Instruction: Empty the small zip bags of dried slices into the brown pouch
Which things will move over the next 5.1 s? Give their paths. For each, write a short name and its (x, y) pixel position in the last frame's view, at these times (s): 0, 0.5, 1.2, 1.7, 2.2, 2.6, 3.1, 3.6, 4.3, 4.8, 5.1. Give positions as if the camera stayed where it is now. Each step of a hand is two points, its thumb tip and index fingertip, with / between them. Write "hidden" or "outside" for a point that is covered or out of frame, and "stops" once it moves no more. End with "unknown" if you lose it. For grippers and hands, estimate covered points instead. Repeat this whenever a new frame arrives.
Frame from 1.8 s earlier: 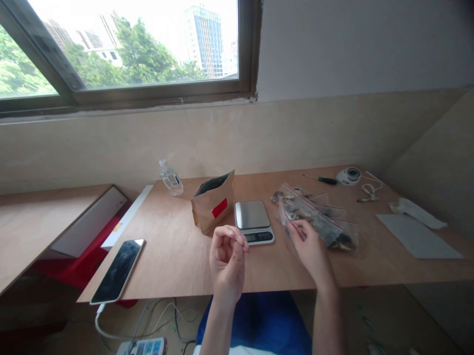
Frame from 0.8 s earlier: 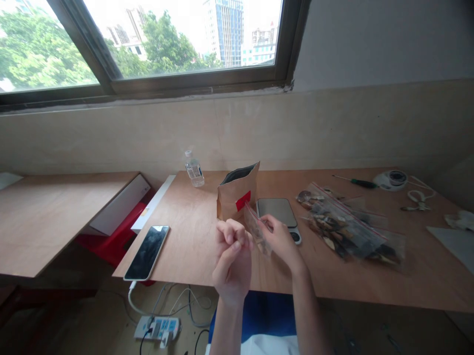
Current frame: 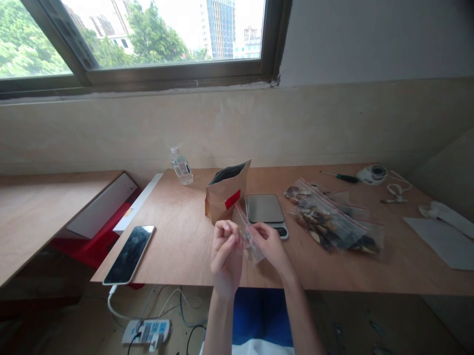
small clear zip bag: (248, 237) (249, 237) (248, 239) (249, 239) (249, 239) (248, 229) (258, 225) (238, 225) stops
left hand: (235, 236)/(230, 235) (245, 230)/(243, 232) (244, 229)/(247, 234) (246, 228)/(246, 236) (245, 231)/(244, 241) (245, 235)/(242, 245) (234, 236)/(234, 235) (231, 223)/(237, 215) (226, 223)/(232, 217) (227, 224)/(235, 221) (225, 223)/(236, 220)
right hand: (249, 227)/(248, 232) (248, 230)/(247, 234) (247, 233)/(245, 237) (246, 233)/(244, 239) (248, 232)/(248, 238) (263, 222)/(264, 227) (280, 214)/(277, 218) (256, 207)/(253, 212) (229, 226)/(217, 213) (235, 239)/(227, 234) (237, 236)/(231, 233)

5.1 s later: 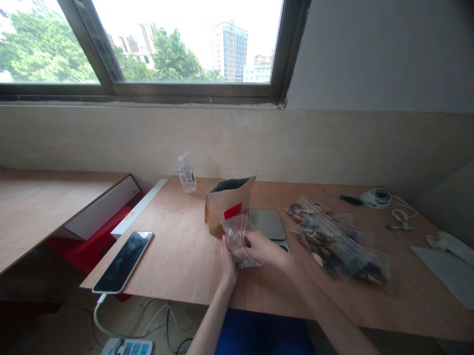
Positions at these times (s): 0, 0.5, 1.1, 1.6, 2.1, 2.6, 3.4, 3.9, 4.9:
small clear zip bag: (239, 243) (239, 240) (240, 237) (239, 238) (239, 236) (239, 234) (240, 233) (239, 232) (235, 233)
bunch of dried slices: (247, 242) (248, 225) (240, 171) (231, 185) hidden hidden hidden hidden hidden
bunch of dried slices: hidden hidden hidden hidden hidden hidden (250, 227) (247, 186) hidden
left hand: (226, 235)/(237, 234) (227, 233)/(239, 228) (230, 233)/(241, 228) (230, 234)/(240, 229) (230, 236)/(238, 230) (239, 250)/(239, 231) (236, 245)/(236, 229) (233, 245)/(234, 226) (232, 251)/(231, 227)
right hand: (237, 251)/(231, 247) (243, 229)/(235, 224) (236, 171)/(234, 160) (228, 185)/(221, 181) (236, 183)/(227, 177) (242, 235)/(236, 238) (243, 240)/(238, 237) (246, 187)/(246, 182) (247, 209)/(241, 213)

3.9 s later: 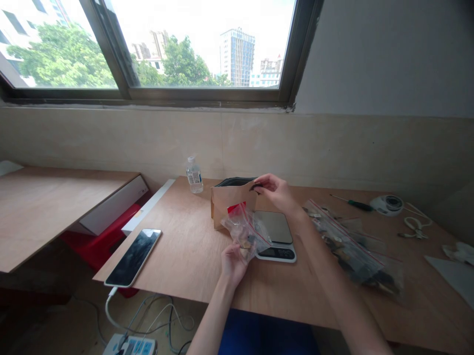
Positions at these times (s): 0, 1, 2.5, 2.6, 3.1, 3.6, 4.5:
bunch of dried slices: hidden hidden hidden hidden (260, 211) (237, 182) hidden
left hand: (240, 246)/(241, 227) (239, 251)/(238, 227) (251, 249)/(250, 231) (251, 249)/(250, 232) (247, 246)/(250, 236) (244, 245)/(249, 235) (251, 252)/(252, 238)
right hand: (255, 188)/(255, 183) (256, 209)/(250, 214) (250, 247)/(247, 241) (251, 244)/(248, 240) (255, 208)/(255, 205) (234, 178)/(230, 179) (260, 234)/(255, 232)

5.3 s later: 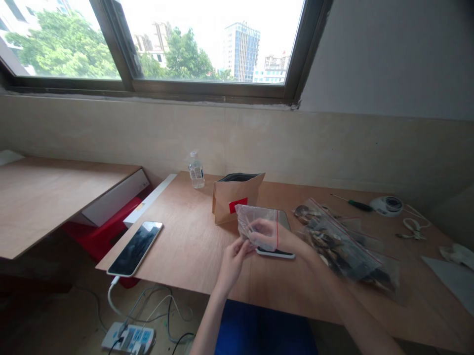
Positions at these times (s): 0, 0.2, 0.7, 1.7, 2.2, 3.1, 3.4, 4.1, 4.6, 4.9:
small clear zip bag: (257, 228) (255, 229) (235, 218) (237, 230) (253, 236) (229, 245) (223, 250) stops
small clear zip bag: (341, 247) (341, 247) (341, 247) (341, 247) (341, 247) (326, 240) (319, 237) (257, 242) (264, 244) (269, 239)
bunch of dried slices: (250, 230) (250, 228) (259, 210) hidden hidden hidden hidden hidden hidden hidden
left hand: (251, 243)/(256, 236) (253, 244)/(258, 239) (239, 240)/(241, 234) (235, 251)/(237, 246) (229, 252)/(238, 247) (231, 237)/(233, 235) (255, 245)/(260, 242) (252, 243)/(256, 239) (260, 245)/(266, 253) (266, 241)/(267, 254)
right hand: (251, 235)/(246, 231) (250, 237)/(245, 233) (262, 208)/(262, 205) (248, 197)/(245, 181) (261, 205)/(258, 213) unknown

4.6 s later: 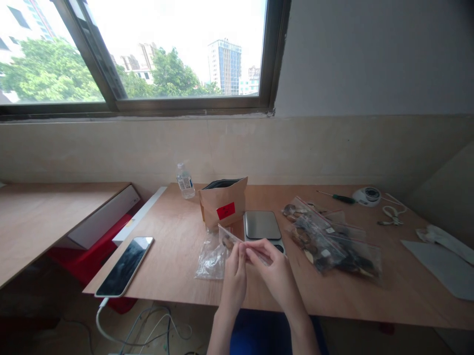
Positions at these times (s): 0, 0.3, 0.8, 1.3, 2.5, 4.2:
small clear zip bag: (237, 244) (241, 238) (242, 237) (246, 241) (251, 242) (227, 226)
left hand: (244, 247)/(251, 254) (249, 243)/(252, 255) (250, 242)/(253, 258) (250, 242)/(254, 257) (252, 243)/(257, 254) (224, 233)/(225, 224)
right hand: (249, 250)/(245, 248) (254, 245)/(250, 246) (255, 245)/(250, 248) (256, 246)/(252, 245) (275, 237)/(275, 239) (231, 231)/(227, 229)

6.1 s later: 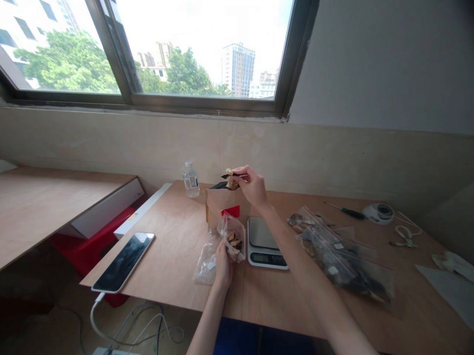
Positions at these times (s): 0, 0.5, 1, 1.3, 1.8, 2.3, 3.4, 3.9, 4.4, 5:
small clear zip bag: (233, 238) (234, 238) (235, 239) (235, 238) (237, 246) (242, 234) (235, 234) (233, 231) (231, 233) (230, 234)
bunch of dried slices: (235, 242) (236, 242) (237, 243) (238, 242) (239, 251) (243, 245) (249, 244) (241, 231) (246, 192) (232, 186)
right hand: (233, 177)/(232, 176) (230, 175)/(229, 174) (228, 189)/(226, 187) (228, 191)/(224, 186) (248, 236)/(241, 241) (245, 244)/(238, 239) (245, 257)/(237, 246) (242, 235)/(238, 226) (250, 194)/(250, 185) (229, 186)/(225, 184)

